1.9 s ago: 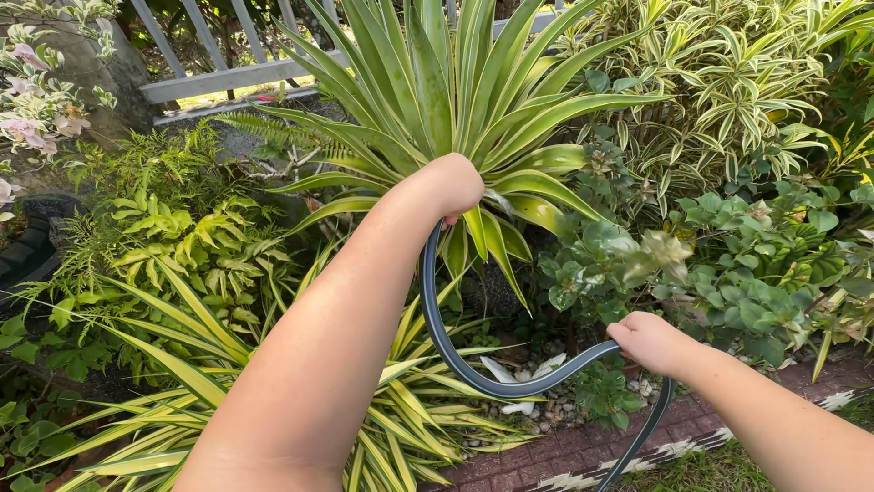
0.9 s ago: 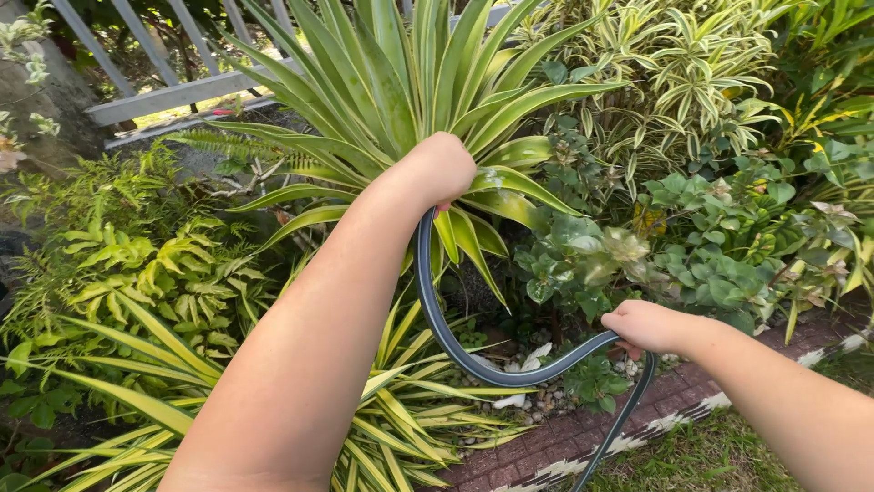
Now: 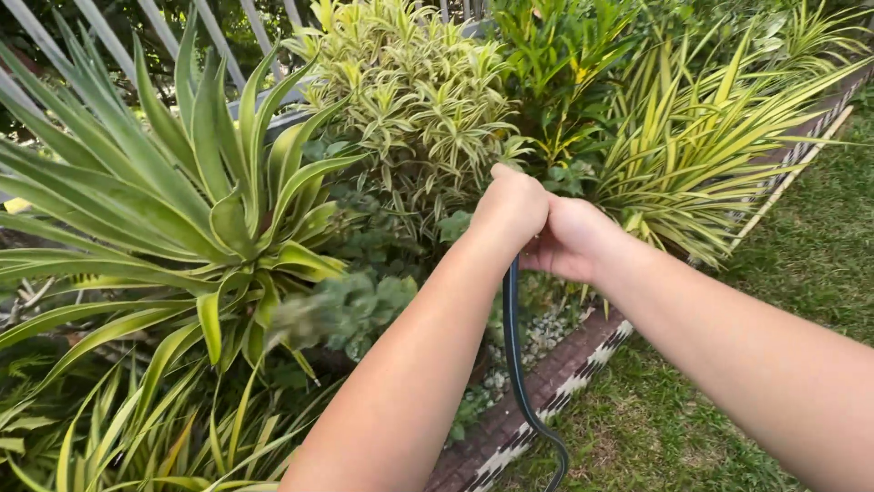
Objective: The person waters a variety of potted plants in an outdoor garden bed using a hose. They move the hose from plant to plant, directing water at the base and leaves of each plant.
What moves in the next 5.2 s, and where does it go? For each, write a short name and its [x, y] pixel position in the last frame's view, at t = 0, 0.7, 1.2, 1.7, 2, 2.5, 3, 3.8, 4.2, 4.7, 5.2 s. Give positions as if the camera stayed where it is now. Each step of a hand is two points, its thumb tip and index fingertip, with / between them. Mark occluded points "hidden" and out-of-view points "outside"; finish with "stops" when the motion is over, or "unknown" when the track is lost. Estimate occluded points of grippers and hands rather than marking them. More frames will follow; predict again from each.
dark blue-grey garden hose: [516, 376] [723, 315] [779, 211] [817, 220] [733, 263] [697, 294] [765, 253] [703, 292] [689, 302] [681, 307] [676, 312]
left hand: [529, 195]/[498, 178] [811, 181]/[744, 158] [710, 246]/[704, 213] [650, 252]/[621, 259] [593, 238]/[587, 271] [575, 290]/[574, 322] [714, 225]/[705, 263] [620, 282]/[635, 299] [602, 293]/[613, 311] [593, 289]/[596, 311] [586, 294]/[589, 315]
right hand: [526, 193]/[517, 192] [725, 177]/[719, 168] [831, 121]/[817, 109] [828, 117]/[797, 114] [728, 160]/[705, 160] [674, 200]/[656, 201] [692, 203]/[676, 207] [656, 231]/[642, 238] [651, 236]/[637, 243] stops

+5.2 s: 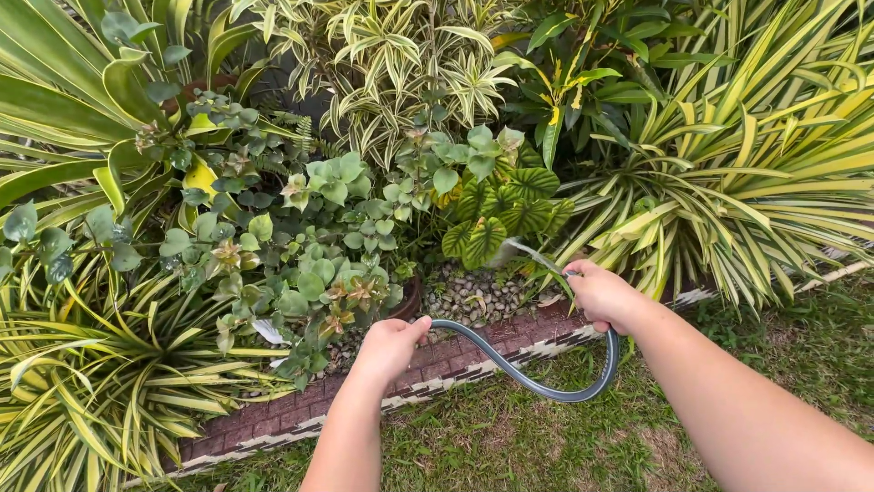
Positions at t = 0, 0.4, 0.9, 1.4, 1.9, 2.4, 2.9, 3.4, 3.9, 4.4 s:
dark blue-grey garden hose: [541, 391] [532, 387] [530, 393] [526, 396] [525, 397] [525, 400] [522, 404] [527, 399] [528, 401] [527, 407]
left hand: [431, 324]/[427, 348] [417, 329]/[415, 352] [415, 332]/[411, 353] [413, 336]/[411, 357] [414, 334]/[410, 354] [414, 329]/[411, 356] [412, 332]/[410, 356] [419, 336]/[414, 355] [420, 339]/[415, 356] [418, 338]/[414, 362]
right hand: [574, 280]/[570, 276] [568, 273]/[563, 269] [569, 280]/[566, 277] [569, 286]/[564, 283] [571, 289]/[566, 287] [571, 291]/[560, 289] [570, 294]/[558, 292] [573, 294]/[567, 292] [575, 293]/[570, 291] [572, 299]/[560, 297]

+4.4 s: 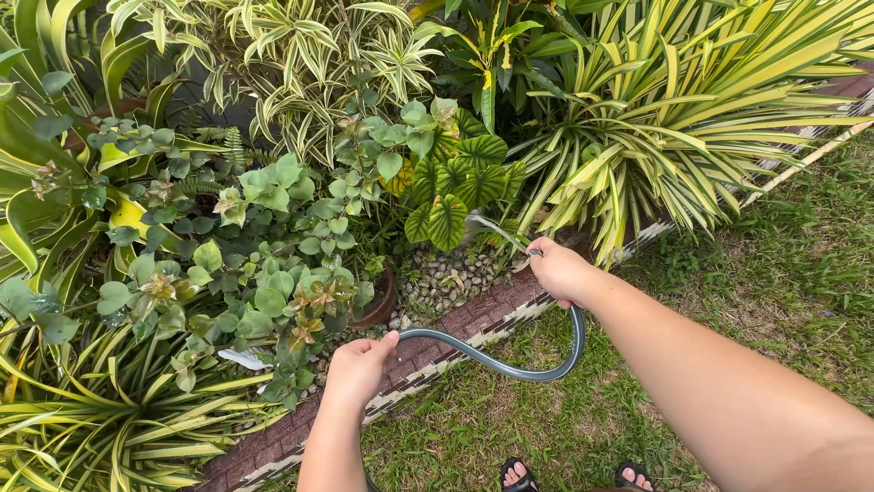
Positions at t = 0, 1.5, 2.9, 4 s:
dark blue-grey garden hose: [516, 373] [513, 373] [466, 327] [455, 351]
left hand: [396, 333]/[397, 357] [390, 336]/[392, 361] [333, 321]/[341, 349] [322, 346]/[331, 367]
right hand: [539, 260]/[527, 260] [535, 259]/[524, 256] [451, 211]/[444, 211] [442, 237]/[443, 237]

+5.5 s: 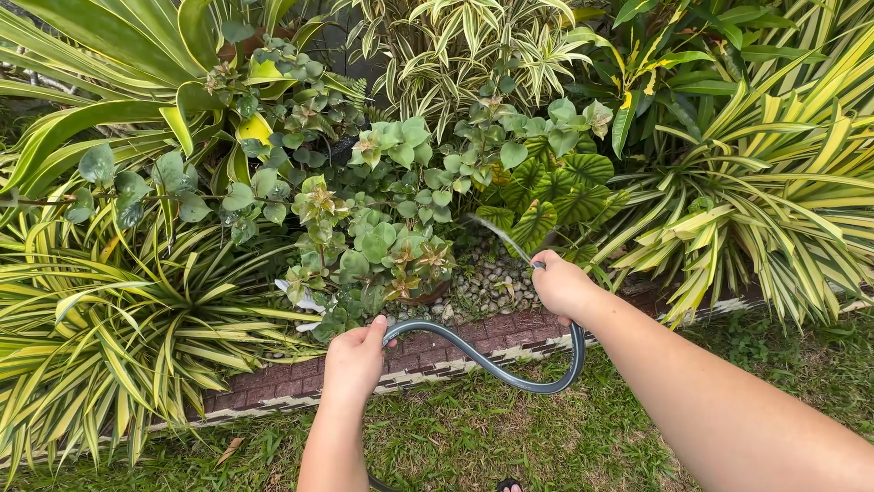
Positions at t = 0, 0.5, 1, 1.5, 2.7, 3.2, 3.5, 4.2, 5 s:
dark blue-grey garden hose: [516, 383] [503, 384] [492, 382] [489, 380] [530, 354] [610, 349] [666, 357] [749, 313] [756, 317]
left hand: [385, 323]/[398, 345] [373, 328]/[387, 349] [360, 333]/[376, 353] [352, 331]/[373, 357] [401, 316]/[380, 348] [492, 283]/[466, 302] [541, 282]/[518, 299] [618, 247]/[621, 286] [629, 259]/[641, 293]
right hand: [543, 273]/[536, 274] [528, 276]/[522, 277] [517, 273]/[512, 274] [513, 271]/[507, 266] [585, 232]/[574, 226] [746, 255]/[722, 249] [800, 263]/[774, 257] [791, 189]/[761, 191] [781, 196]/[754, 198]

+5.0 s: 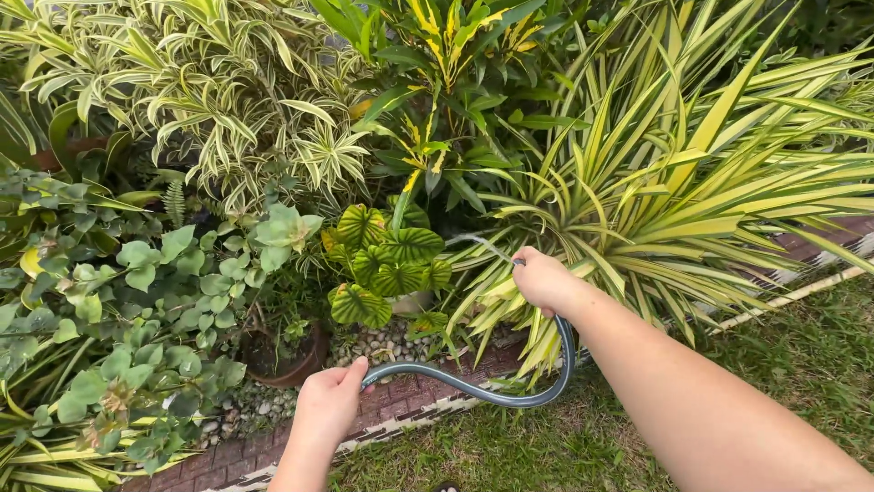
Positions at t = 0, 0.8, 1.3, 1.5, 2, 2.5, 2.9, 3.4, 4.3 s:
dark blue-grey garden hose: [497, 399] [458, 355] [450, 351] [447, 352] [435, 357] [442, 348] [441, 351] [439, 355] [442, 363]
left hand: [363, 357]/[381, 391] [344, 303]/[354, 335] [340, 299]/[350, 329] [337, 297]/[347, 328] [331, 300]/[339, 330] [339, 285]/[347, 315] [340, 285]/[347, 314] [340, 288]/[347, 316] [338, 294]/[343, 317]
right hand: [524, 268]/[515, 267] [492, 244]/[486, 246] [488, 243]/[483, 247] [485, 247]/[481, 248] [477, 259]/[475, 258] [486, 250]/[482, 250] [483, 251]/[482, 251] [483, 260]/[481, 259] [490, 266]/[491, 267]

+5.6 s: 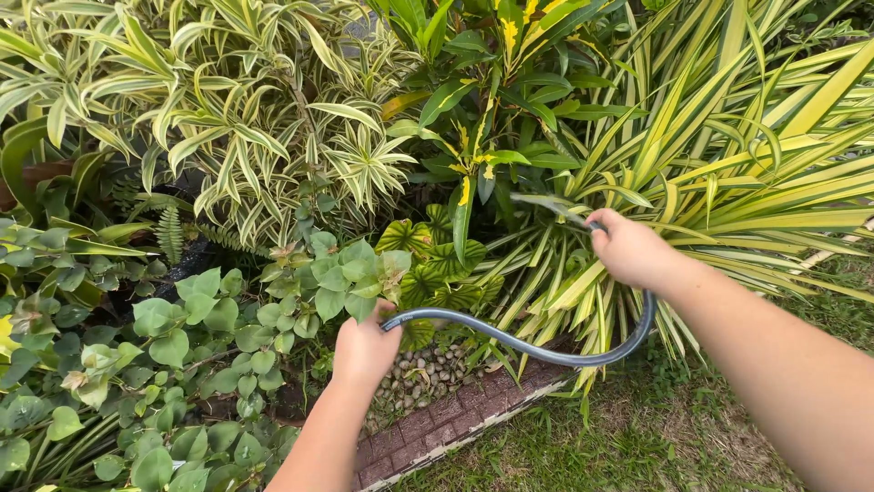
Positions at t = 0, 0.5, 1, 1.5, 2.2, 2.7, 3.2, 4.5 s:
dark blue-grey garden hose: [549, 355] [573, 312] [632, 303] [772, 270] outside [775, 324] [690, 375] [700, 376]
left hand: [393, 325]/[398, 317] [332, 344]/[335, 356] [506, 296]/[486, 331] [781, 297]/[798, 340] outside [673, 313]/[684, 348] [581, 332]/[595, 364] [590, 326]/[602, 359]
right hand: [598, 233]/[588, 226] [675, 189]/[664, 182] [644, 231]/[627, 222] [807, 248]/[774, 234] outside/[873, 260] [760, 276]/[735, 267] [716, 280]/[695, 275] [748, 283]/[724, 275]

